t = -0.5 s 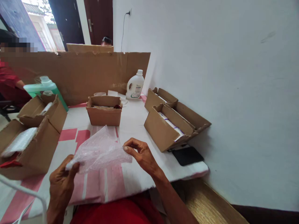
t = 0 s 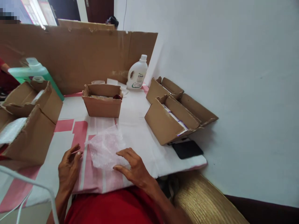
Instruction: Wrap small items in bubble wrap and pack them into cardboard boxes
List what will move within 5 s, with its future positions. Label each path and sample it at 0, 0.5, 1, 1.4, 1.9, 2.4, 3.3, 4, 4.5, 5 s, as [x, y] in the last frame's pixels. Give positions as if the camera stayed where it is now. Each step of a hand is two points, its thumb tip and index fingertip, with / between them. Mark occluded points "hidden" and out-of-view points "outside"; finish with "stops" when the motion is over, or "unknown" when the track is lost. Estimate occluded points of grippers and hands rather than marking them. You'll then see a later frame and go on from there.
short bubble wrap sheet: [107, 148] [107, 152] [106, 154] [103, 153] [100, 156] [98, 155] [107, 168] [110, 154] stops
left hand: [80, 151]/[78, 145] [103, 169]/[107, 161] [100, 170]/[102, 162] [97, 159]/[93, 143] [103, 144]/[99, 132] [88, 139]/[87, 131] [85, 182]/[86, 164] [92, 161]/[89, 159] [111, 170]/[114, 158] [107, 169]/[109, 156]
right hand: [116, 164]/[117, 156] [118, 137]/[116, 131] [118, 136]/[116, 130] [108, 152]/[111, 138] [98, 148]/[103, 132] [99, 163]/[103, 144] [132, 170]/[125, 167] [127, 151]/[127, 152] [132, 153]/[131, 146] [118, 165]/[118, 151]

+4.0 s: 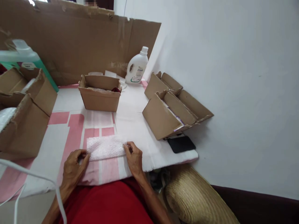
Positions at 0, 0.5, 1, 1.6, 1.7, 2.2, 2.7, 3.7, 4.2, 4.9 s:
short bubble wrap sheet: [107, 148] [110, 146] [107, 146] [108, 146] [110, 144] [121, 143] [120, 143] [115, 133] [97, 89] [57, 87]
left hand: [88, 155]/[85, 152] [108, 163]/[111, 151] [104, 162]/[106, 150] [97, 156]/[90, 163] [105, 152]/[96, 159] [130, 144]/[124, 148] [126, 157]/[129, 155] [105, 129]/[110, 133] unknown
right hand: [125, 145]/[124, 146] [129, 147]/[129, 140] [114, 158]/[116, 145] [107, 161]/[107, 154] [110, 161]/[108, 156] [119, 164]/[113, 159] [131, 154]/[126, 145] [123, 135]/[117, 129] [98, 88]/[95, 88] [119, 100]/[119, 98]

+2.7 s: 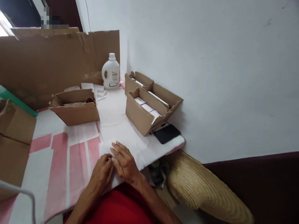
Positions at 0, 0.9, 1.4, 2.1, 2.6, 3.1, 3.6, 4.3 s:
small cardboard box of colorful packets: [76, 108] [76, 108] [76, 108] [76, 108] [74, 117] [59, 116] [35, 120] [33, 119]
short bubble wrap sheet: [107, 151] [95, 144] [74, 105] [31, 114] stops
left hand: [114, 164]/[117, 161] [85, 143]/[94, 145] unknown
right hand: [116, 160]/[110, 152] [102, 144]/[95, 140] [75, 105]/[72, 105] [97, 110]/[98, 108] [94, 112]/[97, 108] [78, 106]/[78, 106] [45, 110]/[45, 110] [115, 99]/[115, 90]

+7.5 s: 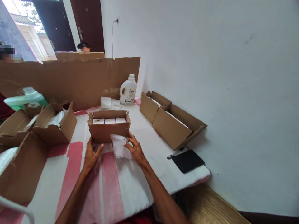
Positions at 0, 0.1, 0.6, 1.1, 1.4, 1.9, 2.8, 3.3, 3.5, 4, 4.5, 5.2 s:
cardboard box of white and purple packs: [109, 126] [106, 125] [98, 127] stops
long bubble wrap sheet: [120, 146] [118, 144] [110, 150] [118, 193] [122, 195] [120, 196] [124, 196] [102, 198] [104, 196] [114, 196] [114, 184] [110, 178]
left hand: [102, 144]/[94, 136] [100, 144]/[92, 136] [110, 163]/[100, 149] [85, 173]/[82, 177] [82, 165]/[82, 170] [117, 184]/[116, 187] [101, 178]/[99, 174] [72, 169]/[60, 189] [69, 170]/[59, 196] [97, 192]/[99, 187] [95, 184]/[93, 167] [94, 203]/[92, 178]
right hand: [124, 142]/[124, 144] [121, 139]/[121, 141] [116, 151]/[114, 151] [128, 184]/[135, 189] [133, 183]/[146, 186] [116, 198]/[122, 192] [130, 165]/[127, 176] [134, 185]/[137, 189] [133, 174]/[138, 185] [125, 169]/[131, 181] [101, 179]/[104, 164] [135, 171]/[139, 151]

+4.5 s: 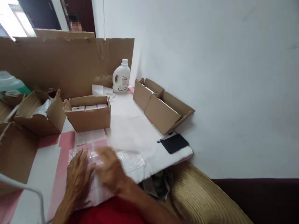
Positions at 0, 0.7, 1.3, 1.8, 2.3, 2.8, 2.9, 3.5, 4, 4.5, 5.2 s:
long bubble wrap sheet: [108, 167] [104, 163] [107, 177] [104, 165] [104, 164] [103, 164] [102, 163] [101, 163] [99, 166] [103, 166] [111, 161]
left hand: [90, 168]/[87, 153] [90, 185]/[87, 163] [65, 205]/[72, 188] [69, 190]/[67, 188] [72, 182]/[68, 185] [94, 190]/[95, 174] [92, 191]/[93, 176] [94, 191]/[95, 174] [73, 185]/[67, 179] [73, 179]/[69, 183] [92, 166]/[88, 172]
right hand: [94, 162]/[96, 149] [128, 154]/[132, 137] [146, 176]/[138, 165] [140, 158]/[139, 161] [139, 156]/[140, 161] [140, 155]/[137, 151] [118, 168]/[115, 156] [125, 167]/[135, 148] [138, 165]/[132, 160] [138, 163]/[134, 161] [106, 185]/[103, 174]

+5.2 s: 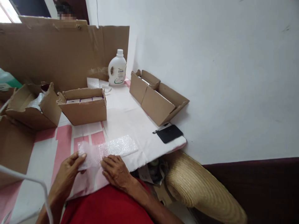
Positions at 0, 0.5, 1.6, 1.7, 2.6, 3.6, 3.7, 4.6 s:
long bubble wrap sheet: [107, 151] [117, 147] [117, 146] [122, 143] [123, 147] [111, 142] [105, 137] [69, 102]
left hand: [88, 156]/[84, 162] [117, 149]/[115, 152] [109, 152]/[103, 148] [113, 151]/[108, 145] [126, 163]/[128, 151] [115, 138]/[110, 138] [107, 131]/[105, 134] [85, 132]/[91, 136]
right hand: [102, 173]/[100, 164] [104, 174]/[104, 172] [118, 157]/[115, 156] [123, 153]/[120, 157] [124, 152]/[124, 139] [117, 153]/[113, 146] [115, 144]/[108, 139] [72, 104]/[76, 106]

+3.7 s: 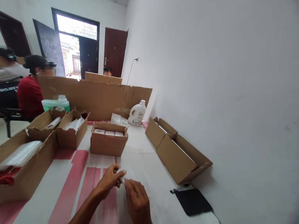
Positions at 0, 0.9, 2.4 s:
cardboard box of white and purple packs: [108, 139] [108, 139] [61, 169]
long bubble wrap sheet: [121, 176] [101, 131] [63, 165]
left hand: [125, 169]/[121, 172] [104, 163]/[105, 169] unknown
right hand: [130, 189]/[124, 180] [102, 133]/[103, 135] [92, 143]/[83, 144]

